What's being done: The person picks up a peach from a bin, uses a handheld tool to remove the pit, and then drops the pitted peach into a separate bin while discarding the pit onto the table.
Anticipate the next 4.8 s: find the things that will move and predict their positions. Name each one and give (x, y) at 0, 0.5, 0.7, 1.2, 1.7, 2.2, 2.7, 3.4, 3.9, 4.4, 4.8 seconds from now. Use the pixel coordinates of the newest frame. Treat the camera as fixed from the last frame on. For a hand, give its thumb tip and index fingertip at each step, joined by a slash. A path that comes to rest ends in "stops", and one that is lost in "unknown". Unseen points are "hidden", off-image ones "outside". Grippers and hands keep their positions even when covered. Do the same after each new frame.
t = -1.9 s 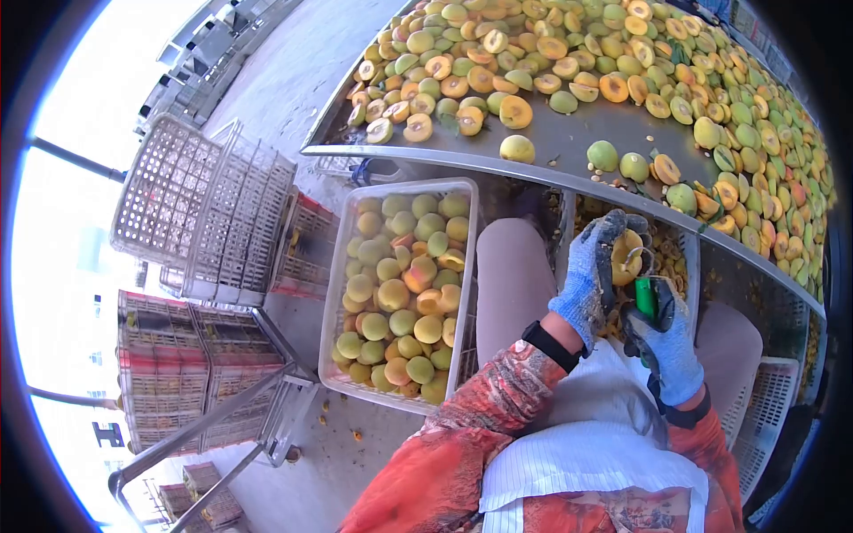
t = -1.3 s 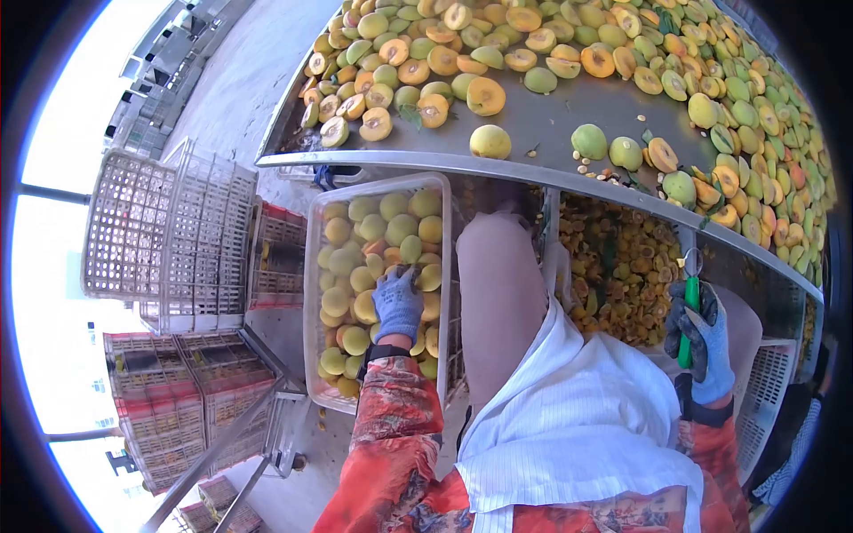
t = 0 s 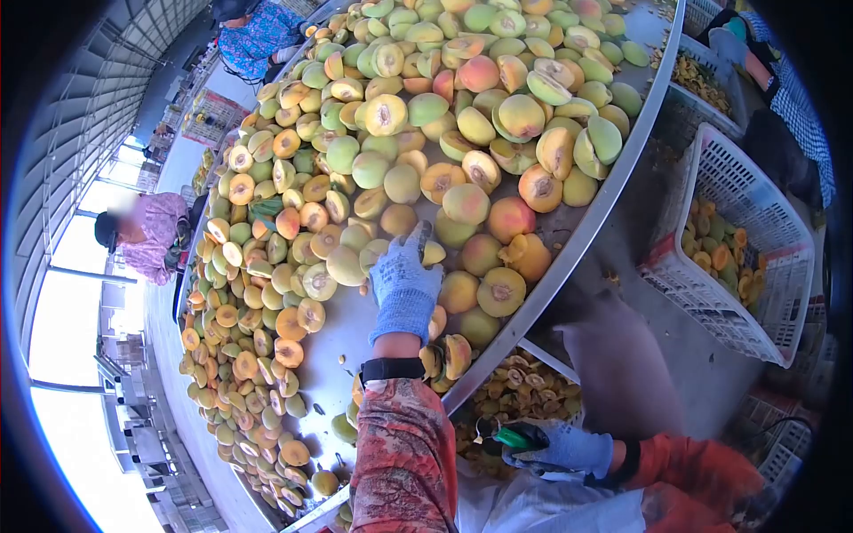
green-handled pitting tool: (510, 437) (475, 483) (438, 521) outside outside outside outside outside outside outside (432, 526)
orange-fleshed peach half: (429, 252) (381, 488) outside outside outside outside outside outside outside outside outside
left hand: (431, 269)/(418, 230) (359, 473)/(374, 444) (374, 518)/(386, 494) outside outside outside/(383, 528) outside outside (381, 529)/(383, 512) (376, 532)/(383, 519) outside/(339, 529)
right hand: (510, 462)/(504, 437) (489, 503)/(484, 473) outside/(450, 513) outside outside outside/(435, 527) outside outside outside outside outside/(439, 515)

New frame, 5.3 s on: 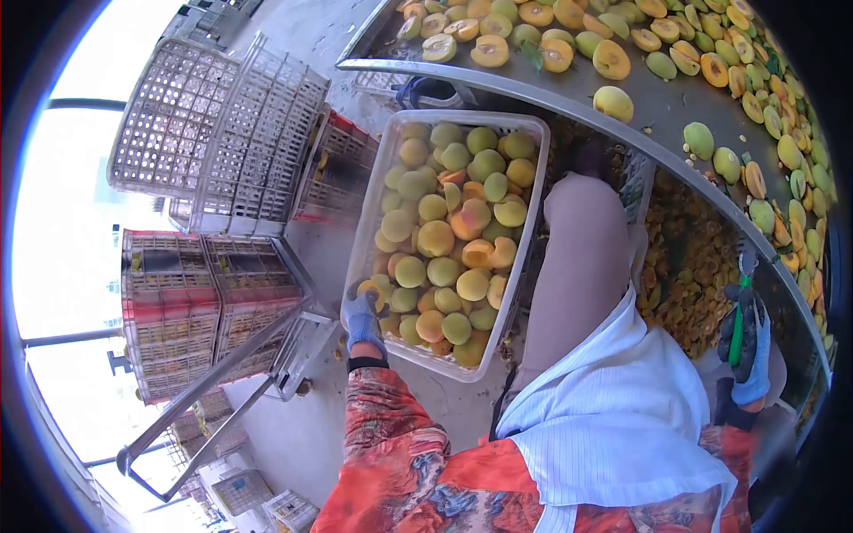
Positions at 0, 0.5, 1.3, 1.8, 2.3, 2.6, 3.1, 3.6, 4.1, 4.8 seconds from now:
green-handled pitting tool: (744, 290) (733, 293) (772, 324) (775, 321) (762, 318) (764, 313) (778, 267) (725, 298) (718, 310) (727, 282)
pale green peach half: (788, 153) (788, 153) (788, 153) (794, 194) (779, 176) (774, 176) (717, 264) (702, 267) (702, 280) (713, 246)
left hand: (373, 291)/(367, 279) (393, 331)/(378, 317) (759, 135)/(762, 123) (805, 207)/(811, 190) (799, 196)/(794, 170) (805, 195)/(795, 175) (748, 266)/(750, 240) (725, 236)/(735, 236) (737, 265)/(735, 257) (746, 239)/(747, 213)
right hand: (746, 313)/(737, 299) (739, 299)/(724, 294) (774, 338)/(762, 321) (778, 337)/(768, 319) (762, 335)/(753, 318) (759, 328)/(756, 309) (762, 287)/(774, 269) (712, 326)/(742, 290) (706, 341)/(733, 307) (720, 324)/(740, 279)

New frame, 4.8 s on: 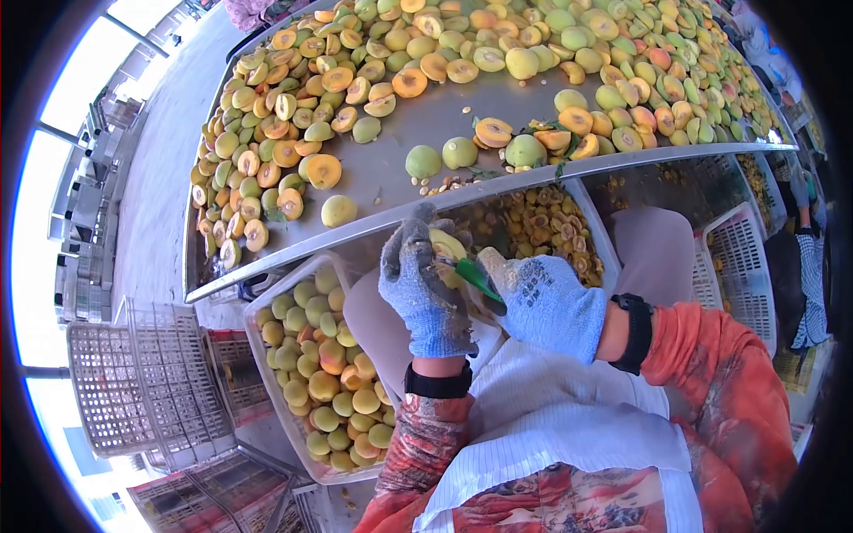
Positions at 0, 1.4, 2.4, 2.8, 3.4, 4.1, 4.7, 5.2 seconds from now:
green-handled pitting tool: (472, 273) (522, 255) (595, 289) (574, 260) (558, 259) (553, 273) (526, 288) (548, 282)
pale green peach half: (445, 256) (649, 238) (566, 200) (493, 214) (551, 272) (547, 293) (523, 299) (461, 264)
left hand: (433, 240)/(427, 216) (597, 257)/(579, 197) (505, 170)/(536, 164) (454, 198)/(472, 182) (518, 232)/(532, 229) (525, 272)/(531, 261) (507, 264)/(514, 266) (419, 247)/(450, 232)
right hand: (499, 306)/(487, 255) (536, 296)/(533, 265) (597, 322)/(579, 293) (569, 284)/(580, 248) (567, 283)/(570, 234) (562, 297)/(560, 243) (532, 315)/(532, 262) (550, 303)/(538, 286)

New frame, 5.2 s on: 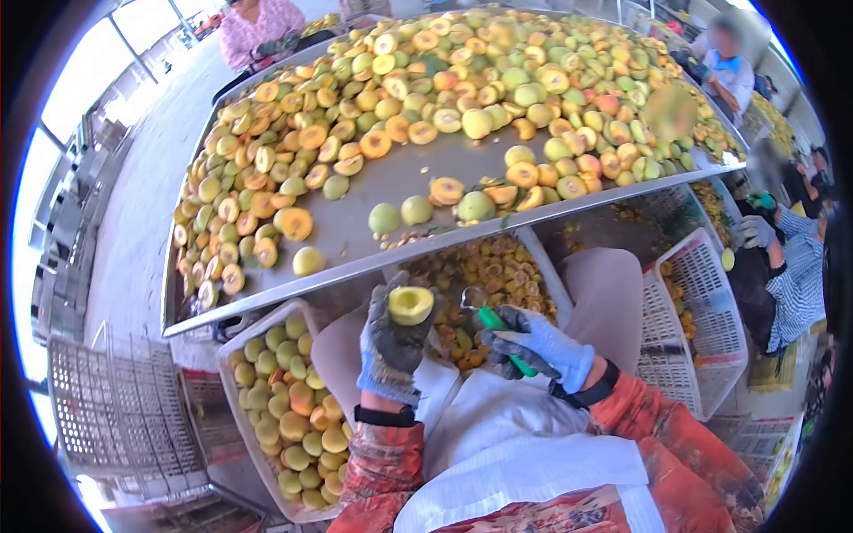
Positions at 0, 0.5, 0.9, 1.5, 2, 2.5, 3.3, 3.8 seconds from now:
green-handled pitting tool: (490, 320) (468, 310) (477, 289) (491, 292) (475, 315) (471, 318) (458, 346) (483, 312)
pale green peach half: (411, 305) (424, 307) (439, 302) (456, 324) (430, 303) (432, 314) (424, 317) (323, 332)
left hand: (376, 293)/(403, 280) (396, 284)/(413, 278) (417, 297)/(412, 259) (478, 319)/(471, 291) (395, 282)/(425, 278) (398, 279)/(419, 284) (389, 279)/(426, 277) (297, 310)/(314, 297)
right hand: (492, 338)/(482, 324) (461, 340)/(458, 298) (475, 308)/(472, 287) (487, 320)/(487, 280) (472, 345)/(473, 318) (461, 340)/(470, 329) (461, 362)/(460, 338) (475, 350)/(468, 330)

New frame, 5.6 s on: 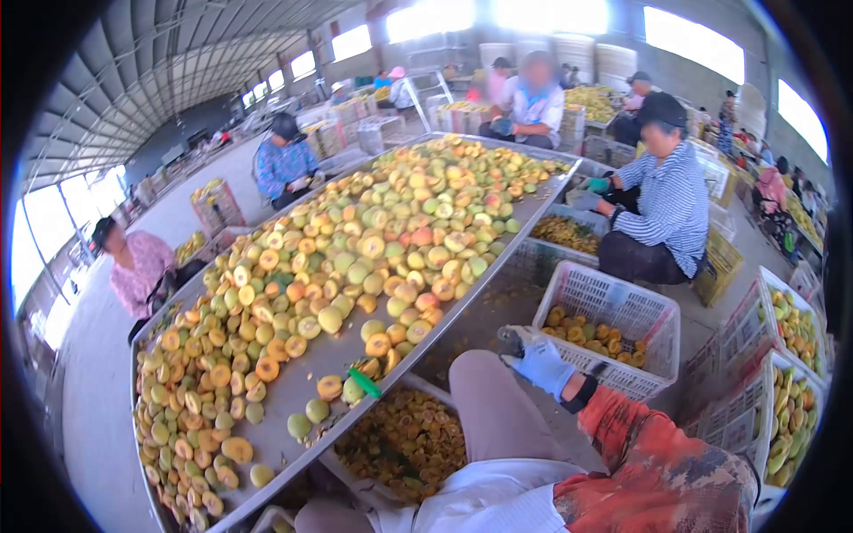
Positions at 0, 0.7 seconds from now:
left hand: outside/(240, 529) (312, 456)/(306, 452)
right hand: (501, 349)/(501, 327) (411, 323)/(405, 306)

